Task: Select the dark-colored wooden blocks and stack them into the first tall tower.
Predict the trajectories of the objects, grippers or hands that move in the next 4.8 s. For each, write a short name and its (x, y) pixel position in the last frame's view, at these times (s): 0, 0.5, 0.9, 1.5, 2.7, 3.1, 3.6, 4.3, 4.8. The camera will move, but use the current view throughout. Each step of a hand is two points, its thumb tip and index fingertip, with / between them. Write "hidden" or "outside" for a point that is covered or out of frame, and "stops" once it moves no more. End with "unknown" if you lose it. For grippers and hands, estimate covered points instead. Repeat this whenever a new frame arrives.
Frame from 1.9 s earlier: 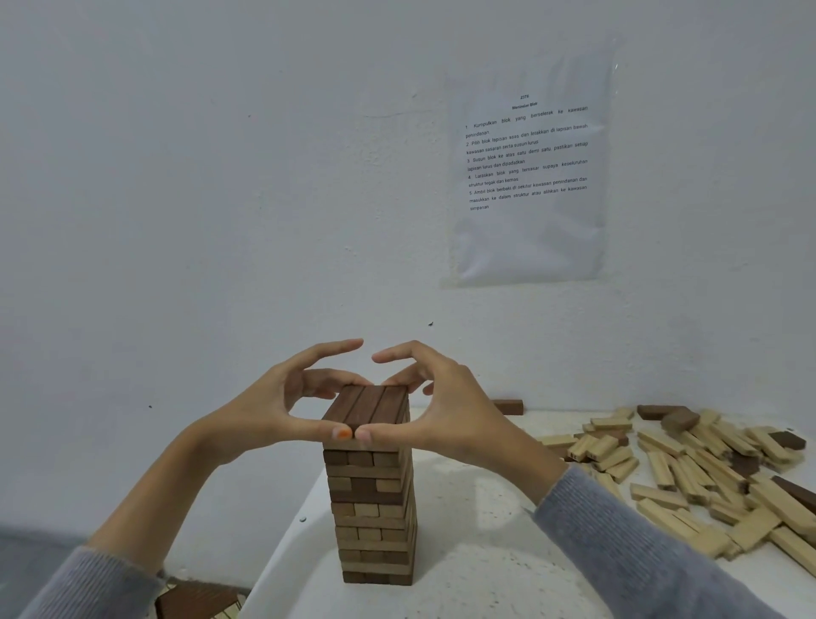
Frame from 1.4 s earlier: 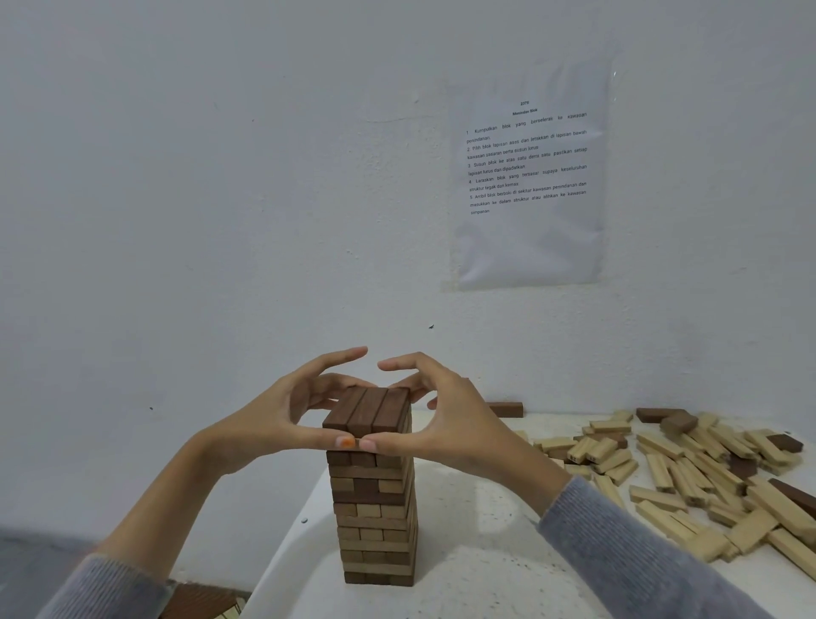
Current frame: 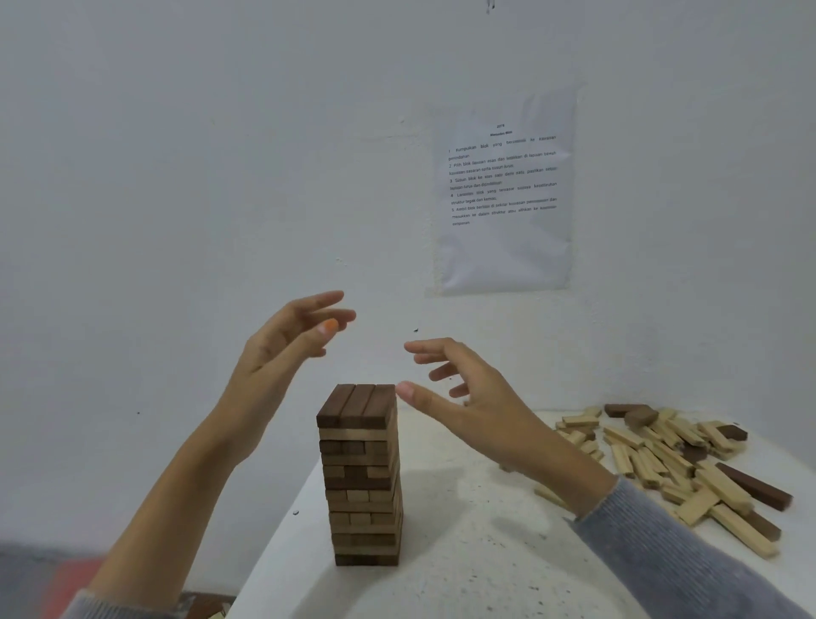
dark brown wooden block: (755, 486) (755, 486) (755, 486) (755, 486) (783, 427) (766, 435) (769, 387) (649, 517) (619, 533)
dark brown wooden block: (731, 433) (731, 433) (731, 433) (731, 433) (731, 433) (737, 433) (717, 397) (618, 533) (600, 588)
dark brown wooden block: (640, 416) (640, 416) (640, 416) hidden (707, 425) (681, 420) (664, 415) (570, 524) (556, 574)
left hand: (331, 326)/(347, 295) (580, 349)/(600, 326) (670, 395)/(699, 387) (716, 452)/(719, 446) (714, 405)/(711, 400) (675, 397)/(693, 411) (673, 394)/(688, 402) (573, 504)/(582, 495) (557, 555)/(561, 525)
right hand: (400, 383)/(402, 341) (616, 386)/(597, 384) (771, 414)/(757, 417) (769, 506)/(779, 486) (753, 421)/(740, 419) (745, 438)/(742, 428) (737, 382)/(718, 367) (603, 482)/(591, 490) (580, 518)/(577, 531)

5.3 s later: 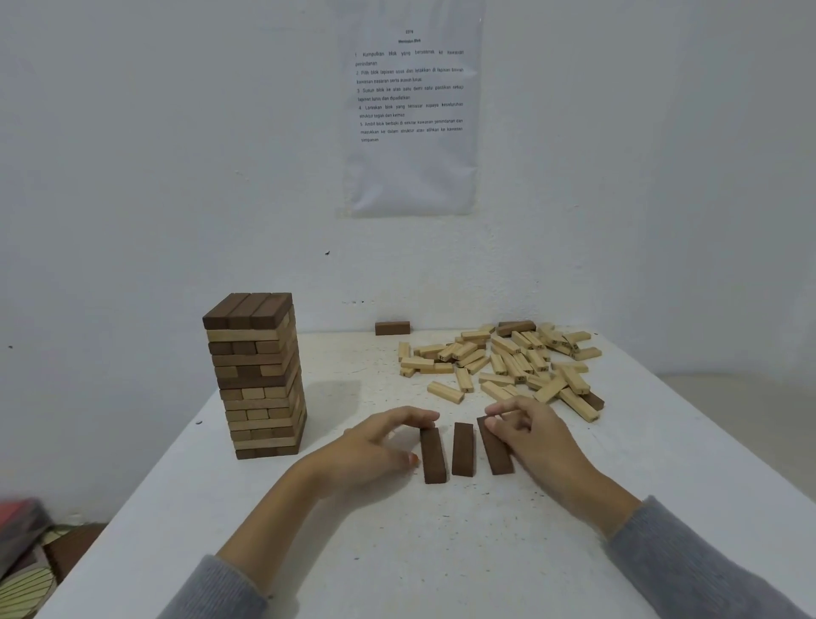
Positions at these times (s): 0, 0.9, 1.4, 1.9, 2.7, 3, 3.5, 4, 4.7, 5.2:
dark brown wooden block: (495, 444) (457, 455) (457, 452) (456, 452) (456, 451) (457, 451) (458, 433) (453, 357) (293, 224) (242, 292)
dark brown wooden block: (463, 449) (455, 436) (455, 435) (454, 435) (455, 434) (455, 432) (456, 416) (449, 342) (296, 213) (247, 280)
dark brown wooden block: (432, 454) (453, 421) (453, 421) (452, 421) (453, 421) (452, 418) (454, 404) (446, 332) (300, 208) (254, 274)
left hand: (422, 459)/(444, 415) (460, 463)/(419, 407) (461, 460)/(417, 405) (458, 461)/(416, 399) (443, 458)/(438, 434) (446, 461)/(435, 432) (441, 444)/(415, 407) (426, 365)/(399, 340) (261, 222)/(236, 210) (213, 291)/(203, 266)
right hand: (485, 419)/(483, 412) (458, 459)/(480, 400) (467, 457)/(478, 400) (461, 457)/(479, 396) (468, 459)/(465, 435) (467, 460)/(462, 425) (474, 442)/(477, 399) (468, 372)/(477, 333) (307, 237)/(342, 196) (254, 299)/(287, 255)

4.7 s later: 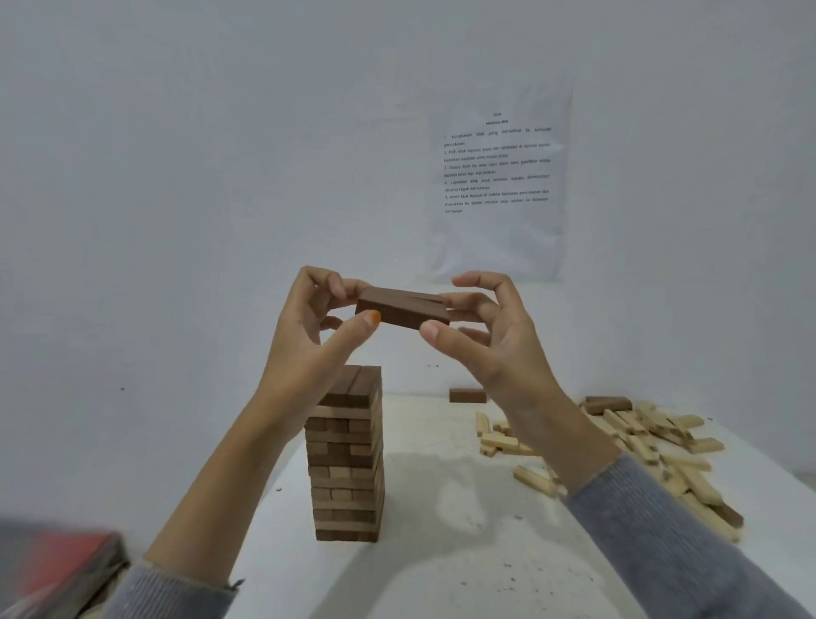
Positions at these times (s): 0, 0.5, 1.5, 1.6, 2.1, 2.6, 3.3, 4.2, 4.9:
dark brown wooden block: (403, 313) (340, 369) (341, 379) stops
dark brown wooden block: (405, 301) (344, 357) (346, 366) stops
dark brown wooden block: (407, 294) (349, 349) (351, 358) stops
medium brown wooden block: (728, 514) (728, 514) (728, 514) (728, 514) (728, 514) (728, 514) (728, 514) (728, 514) (728, 482)
left hand: (376, 314)/(349, 297) (316, 371)/(306, 341) (286, 369)/(315, 336) unknown
right hand: (421, 330)/(448, 281) (350, 377)/(382, 332) (347, 389)/(383, 336) (338, 383)/(383, 338) unknown

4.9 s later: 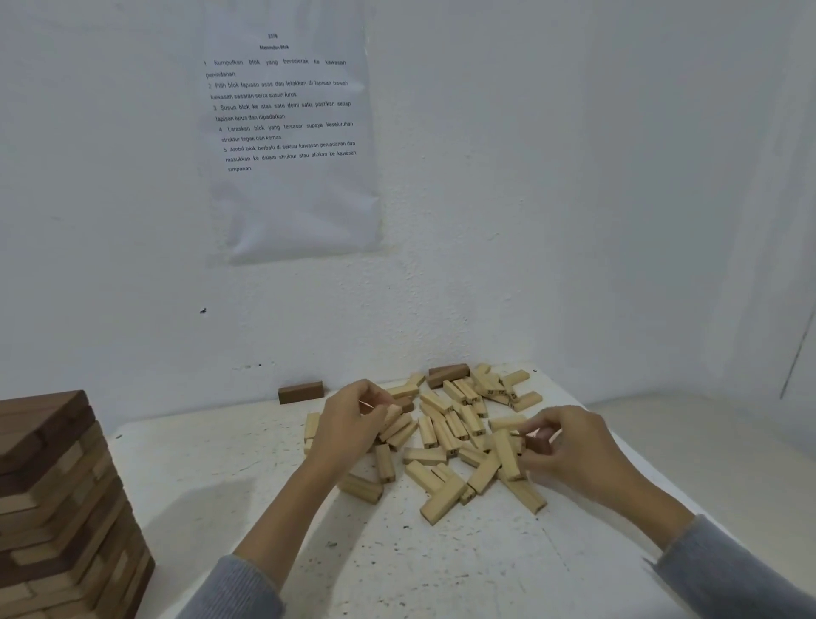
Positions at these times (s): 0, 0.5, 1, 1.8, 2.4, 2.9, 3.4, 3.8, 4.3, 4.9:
medium brown wooden block: (537, 445) (490, 388) (487, 389) (455, 423) (421, 459) (362, 602) outside outside outside outside
medium brown wooden block: hidden hidden (384, 438) (371, 366) (361, 470) (315, 602) (309, 617) outside outside outside
dark brown wooden block: (449, 378) (449, 378) (449, 378) (444, 398) (439, 420) (397, 526) (412, 572) (389, 609) (379, 602) (376, 602)
left hand: (380, 403)/(391, 400) (409, 396)/(399, 391) (401, 405)/(398, 401) (364, 348)/(372, 342) (353, 448)/(370, 442) (324, 557)/(335, 549) (301, 564)/(324, 542) outside/(330, 544) outside/(332, 535) outside/(334, 536)
right hand: (516, 456)/(519, 440) (500, 363)/(483, 361) (486, 367)/(468, 364) (434, 382)/(435, 379) (390, 425)/(397, 420) (336, 534)/(356, 536) (392, 521)/(364, 528) (360, 560)/(355, 545) outside/(345, 522) outside/(340, 522)

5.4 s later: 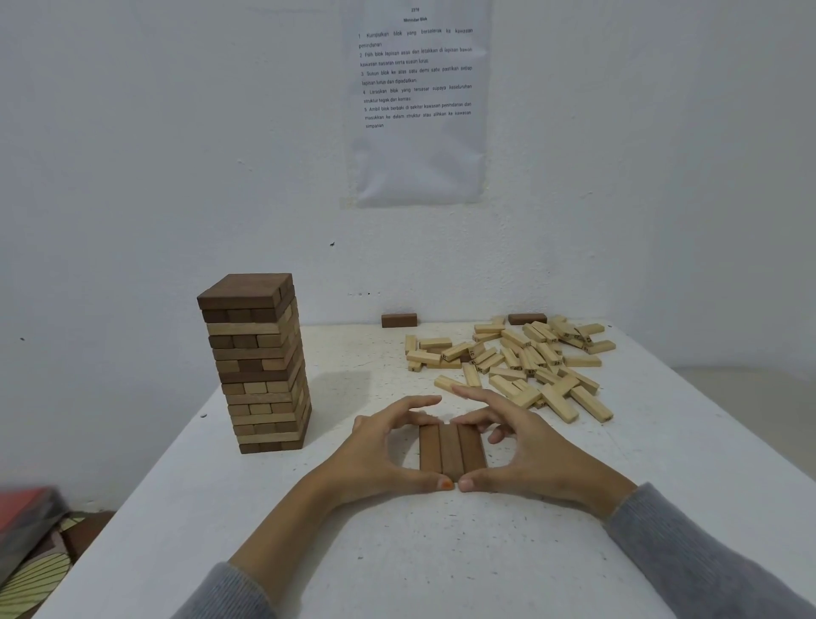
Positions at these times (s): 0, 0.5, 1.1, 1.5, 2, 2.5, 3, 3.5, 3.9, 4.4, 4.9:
medium brown wooden block: (450, 452) (450, 452) (455, 440) (447, 383) (323, 238) (241, 258) (245, 272) stops
medium brown wooden block: (430, 451) (430, 451) (433, 440) (420, 385) (295, 240) (216, 260) (223, 274) stops
dark brown wooden block: (472, 451) (472, 451) (477, 438) (473, 382) (353, 237) (267, 257) (267, 271) (267, 274) stops
left hand: (454, 482)/(442, 397) (449, 485)/(441, 396) (452, 475)/(443, 380) (442, 427)/(431, 314) (312, 275)/(311, 150) (227, 286)/(240, 197) (230, 290)/(247, 221) (233, 288)/(252, 230) (230, 293)/(249, 235) (236, 297)/(250, 235) (223, 294)/(237, 213)
right hand: (457, 485)/(452, 383) (454, 487)/(450, 385) (462, 482)/(456, 377) (456, 435)/(446, 319) (322, 279)/(327, 163) (233, 287)/(245, 202) (234, 291)/(249, 219) (236, 295)/(253, 225) (236, 294)/(256, 229) (237, 300)/(263, 229) (230, 282)/(271, 216)

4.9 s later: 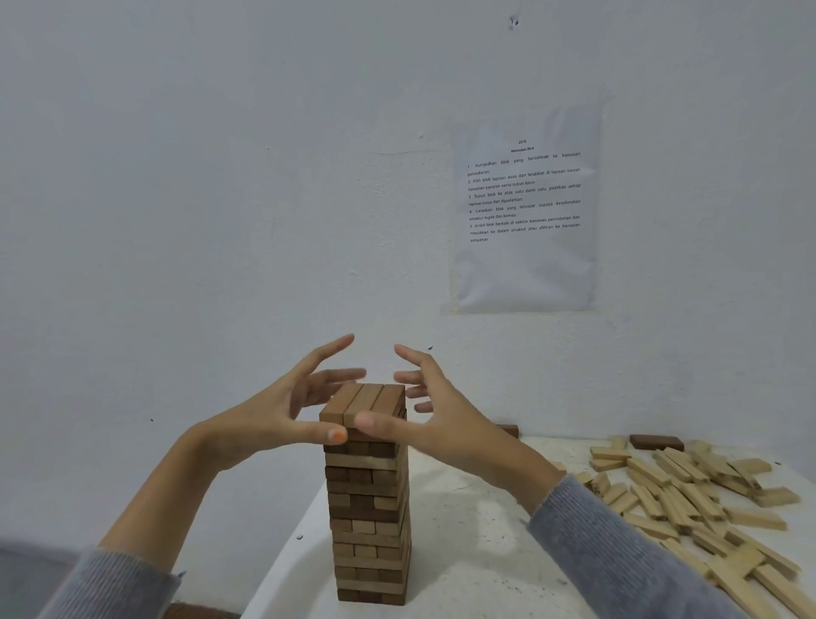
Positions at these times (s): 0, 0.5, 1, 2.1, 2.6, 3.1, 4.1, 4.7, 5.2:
dark reddish-brown wooden block: (507, 431) (507, 431) (507, 431) (510, 431) (539, 427) (577, 419) (590, 430) (597, 502) (546, 594)
dark brown wooden block: (657, 443) (657, 443) (657, 443) (657, 443) (656, 441) (656, 440) (580, 460) (589, 536) (536, 618)
medium brown wooden block: hidden hidden hidden hidden (636, 443) (686, 417) (646, 426) (643, 495) (594, 602)
left hand: (353, 436)/(361, 338) (374, 301)/(385, 266) (588, 346)/(608, 329) (508, 436)/(511, 415) (538, 419)/(534, 419) (577, 400)/(579, 405) (587, 419)/(584, 421) (599, 493)/(592, 469) (552, 584)/(546, 549)
right hand: (358, 421)/(391, 339) (474, 334)/(451, 323) (629, 362)/(605, 359) (583, 476)/(570, 429) (620, 421)/(608, 409) (670, 428)/(690, 431) (626, 439)/(657, 411) (630, 532)/(637, 462) outside/(577, 560)

